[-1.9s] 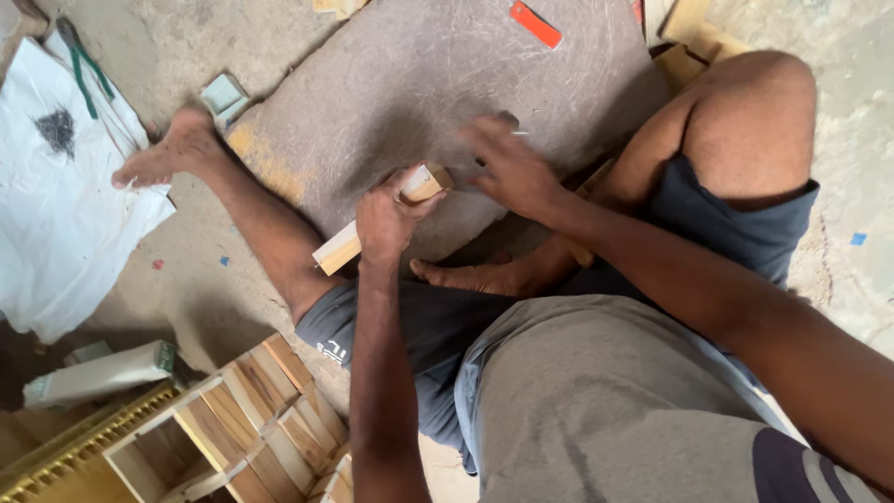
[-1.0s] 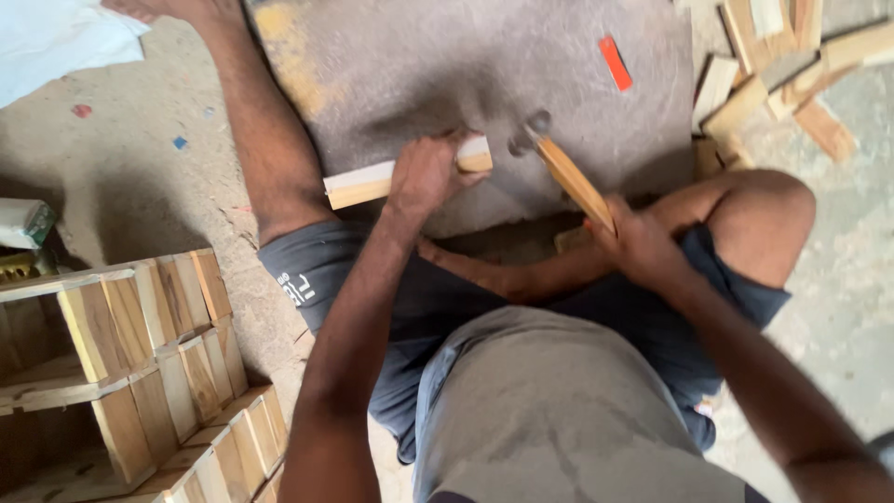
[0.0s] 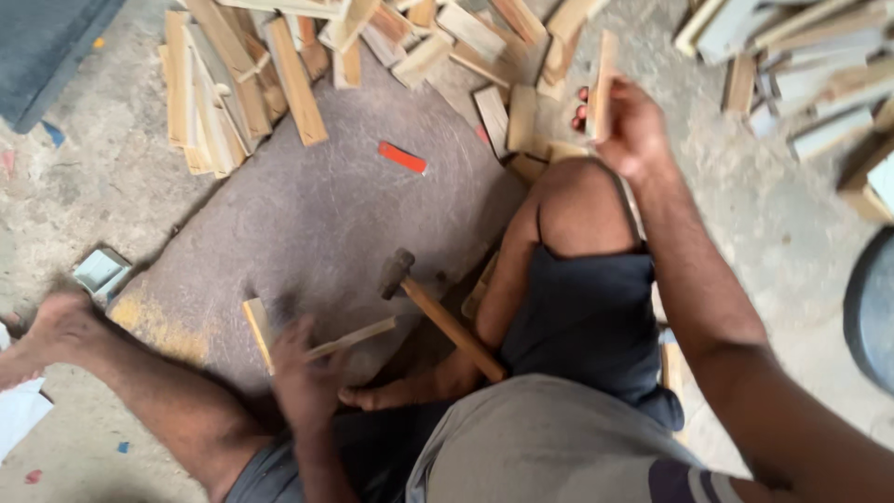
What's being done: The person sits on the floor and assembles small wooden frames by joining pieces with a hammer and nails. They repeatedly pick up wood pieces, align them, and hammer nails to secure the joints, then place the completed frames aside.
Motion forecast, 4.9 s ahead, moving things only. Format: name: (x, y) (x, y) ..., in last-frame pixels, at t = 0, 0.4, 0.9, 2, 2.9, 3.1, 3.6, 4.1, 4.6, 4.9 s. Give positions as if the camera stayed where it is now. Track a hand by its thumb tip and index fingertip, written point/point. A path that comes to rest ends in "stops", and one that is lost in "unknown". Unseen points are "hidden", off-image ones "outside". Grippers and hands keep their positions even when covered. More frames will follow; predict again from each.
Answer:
wooden-handled hammer: (440, 316) (440, 316) (440, 316) (436, 297) (435, 282) (474, 295) (443, 315) stops
long two-tone wooden slat: (342, 342) outside (265, 431) (285, 415) (254, 438) (218, 483) (258, 362) (264, 344) outside outside
short brown wooden piece: (260, 333) (253, 438) hidden hidden hidden (318, 365) (326, 300) (335, 286) (275, 388) (275, 388)
short reddish wooden piece: (602, 87) (391, 250) (354, 317) (361, 318) hidden hidden (265, 398) (286, 380) (242, 410) (242, 410)
long striped wooden slat: hidden hidden hidden hidden hidden hidden hidden (255, 13) (373, 208) (342, 376)
left hand: (70, 318)/outside (191, 377)/(141, 357) (360, 335)/(325, 311) (362, 328)/(336, 306) (363, 331)/(311, 288) (338, 375)/(298, 349) (292, 395)/(279, 379) (300, 390)/(281, 360) (153, 399)/(136, 391) (248, 372)/(251, 323)
right hand: (611, 91)/(585, 87) (394, 265)/(382, 234) (365, 326)/(336, 301) (455, 329)/(449, 300) (469, 310)/(475, 293) (496, 333)/(500, 323) (369, 112)/(377, 87) (309, 54)/(313, 16) (456, 217)/(433, 235) (436, 356)/(416, 375)

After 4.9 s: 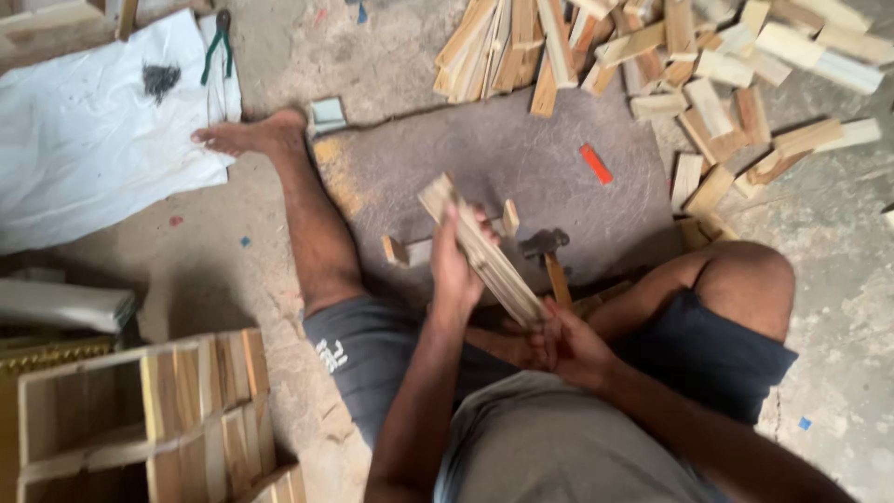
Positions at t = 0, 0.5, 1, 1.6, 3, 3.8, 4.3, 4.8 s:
wooden-handled hammer: (557, 279) (557, 279) (551, 294) (808, 277) (631, 260) (584, 270) (577, 255) (786, 288)
long two-tone wooden slat: (426, 250) hidden hidden hidden (469, 266) hidden hidden hidden
long striped wooden slat: (482, 254) (448, 234) (455, 231) (460, 236) (438, 253) (458, 238) (444, 238) (450, 228)
left hand: (449, 191)/(458, 170) (519, 232)/(497, 196) (514, 224)/(505, 192) (526, 238)/(516, 186) (397, 253)/(381, 236) (525, 244)/(521, 211) (521, 244)/(512, 212) (462, 216)/(449, 211)
right hand: (551, 295)/(519, 303) (569, 274)/(563, 268) (549, 271)/(549, 273) (728, 300)/(719, 276) (614, 291)/(620, 285) (583, 305)/(589, 296) (603, 288)/(610, 264) (880, 313)/(830, 312)

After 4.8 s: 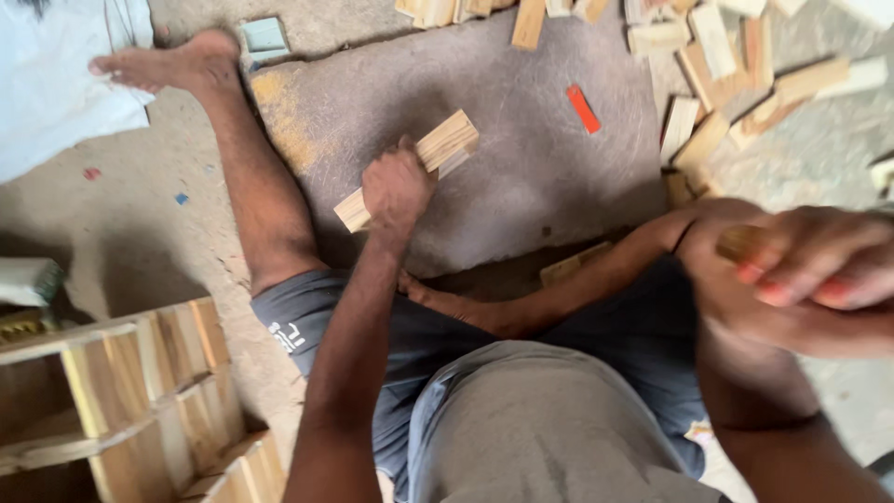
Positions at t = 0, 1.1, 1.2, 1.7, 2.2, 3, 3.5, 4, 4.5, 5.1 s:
wooden-handled hammer: (761, 246) (545, 248) stops
long striped wooden slat: (407, 172) outside (35, 492) (25, 479) hidden hidden hidden hidden hidden hidden
long wooden slat with a knot: hidden hidden hidden hidden hidden outside outside (451, 201) (341, 216) (378, 226)
short pale wooden piece: (658, 36) (658, 36) (658, 36) (658, 36) (658, 36) (658, 36) (658, 36) (671, 18) (636, 60) (459, 205)
left hand: (419, 158)/(404, 153) outside outside (126, 484)/(90, 495) (351, 170)/(343, 151) (371, 129)/(367, 106) (402, 140)/(397, 113) (475, 213)/(476, 204) (310, 192)/(333, 177) (313, 187)/(342, 156)
right hand: (855, 275)/(804, 272) (553, 221)/(552, 194) (549, 220)/(553, 194) (566, 247)/(558, 218) (465, 294)/(458, 282) outside outside (671, 26)/outside (645, 61)/(630, 42) (457, 216)/(448, 169)

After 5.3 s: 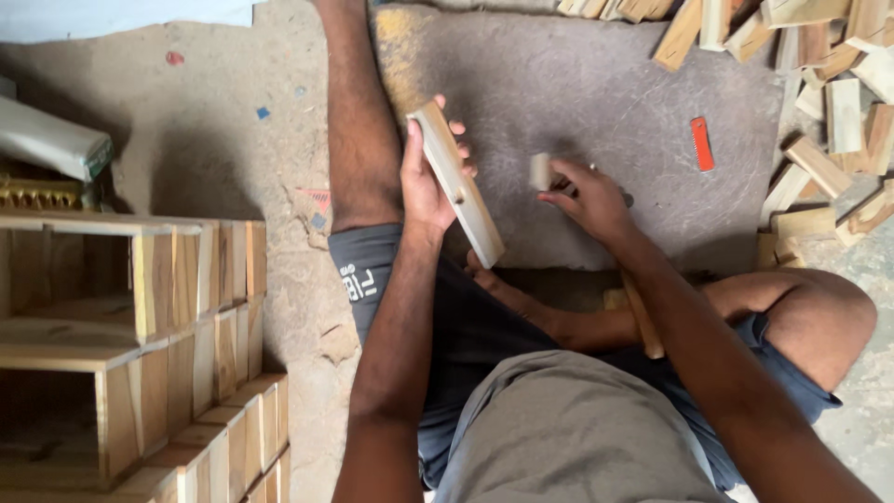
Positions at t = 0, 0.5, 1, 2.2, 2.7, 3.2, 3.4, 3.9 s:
wooden-handled hammer: (636, 300) (636, 300) (636, 300) (666, 242) (690, 238) (595, 144) (615, 144) (596, 160)
long wooden slat with a knot: (455, 184) (502, 170) (493, 173) (485, 177) (489, 152) (485, 154) (488, 151) (484, 162)
short pale wooden piece: (542, 173) (579, 177) (574, 183) hidden (569, 177) (565, 171) (568, 167) (560, 184)
left hand: (409, 122)/(437, 94) (572, 196)/(568, 148) (561, 191)/(563, 152) (556, 193)/(559, 153) (543, 162)/(531, 133) (517, 153)/(515, 137) (516, 153)/(514, 142) (509, 152)/(516, 140)
right hand: (542, 196)/(552, 154) (561, 197)/(565, 154) (552, 203)/(564, 155) (653, 293)/(656, 284) (658, 271)/(669, 251) (596, 189)/(612, 177) (609, 179)/(629, 157) (603, 194)/(618, 181)

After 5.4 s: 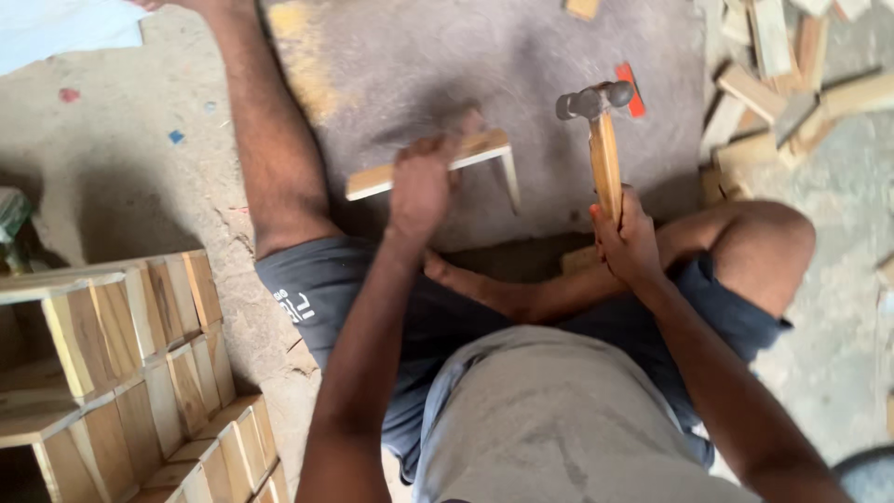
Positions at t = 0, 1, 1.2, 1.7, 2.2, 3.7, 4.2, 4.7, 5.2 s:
wooden-handled hammer: (605, 165) (589, 209) (693, 283) (569, 225) (577, 229) (579, 240) stops
long wooden slat with a knot: (427, 165) (417, 197) (424, 185) (418, 197) (433, 156) (425, 154) (334, 131) (418, 160) (415, 162)
short pale wooden piece: (511, 179) hidden hidden hidden (392, 63) (375, 128) (438, 207) hidden hidden
short tan wooden piece: hidden hidden hidden hidden hidden (575, 169) (518, 169) stops
left hand: (447, 164)/(473, 123) (497, 215)/(488, 167) (500, 215)/(487, 171) (497, 214)/(486, 166) (363, 130)/(353, 123) (459, 185)/(457, 163) (309, 89)/(286, 35) (512, 179)/(507, 133) (509, 173)/(512, 134)
right hand: (596, 208)/(601, 196) (599, 252)/(612, 238) (637, 288)/(636, 283) (587, 257)/(604, 245) (574, 243)/(582, 225) (572, 190)/(590, 173) (515, 189)/(521, 142) (500, 177)/(501, 136) (490, 184)/(497, 134)

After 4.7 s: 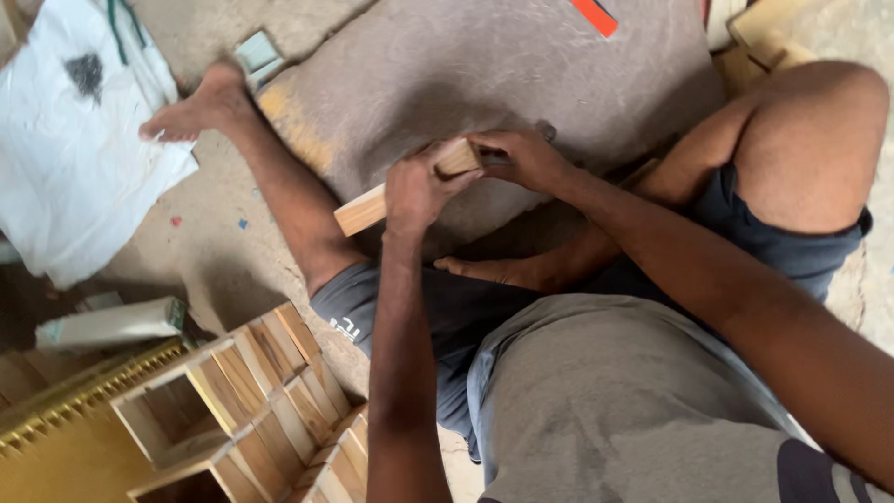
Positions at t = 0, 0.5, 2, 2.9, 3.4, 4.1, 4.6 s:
wooden-handled hammer: (573, 203) (573, 203) (608, 120) (565, 195) (565, 195) (565, 195) (554, 222)
long wooden slat with a knot: (407, 187) (398, 193) (408, 178) (436, 173) (443, 166) (443, 166) hidden
short pale wooden piece: hidden hidden hidden (461, 121) (468, 129) (468, 129) (477, 146)
short tan wooden piece: (479, 156) (479, 159) (451, 157) (358, 205) (353, 203) hidden hidden
long pale wooden slat: hidden hidden hidden outside outside (382, 184) (411, 171)
left hand: (477, 178)/(455, 137) (473, 172)/(460, 136) (464, 177)/(437, 118) (383, 212)/(377, 193) (318, 200)/(304, 178) (453, 147)/(427, 91) (477, 151)/(454, 113)
right hand: (479, 175)/(464, 136) (472, 186)/(461, 136) (611, 184)/(618, 167) outside outside (563, 201)/(562, 171) (548, 218)/(545, 165)

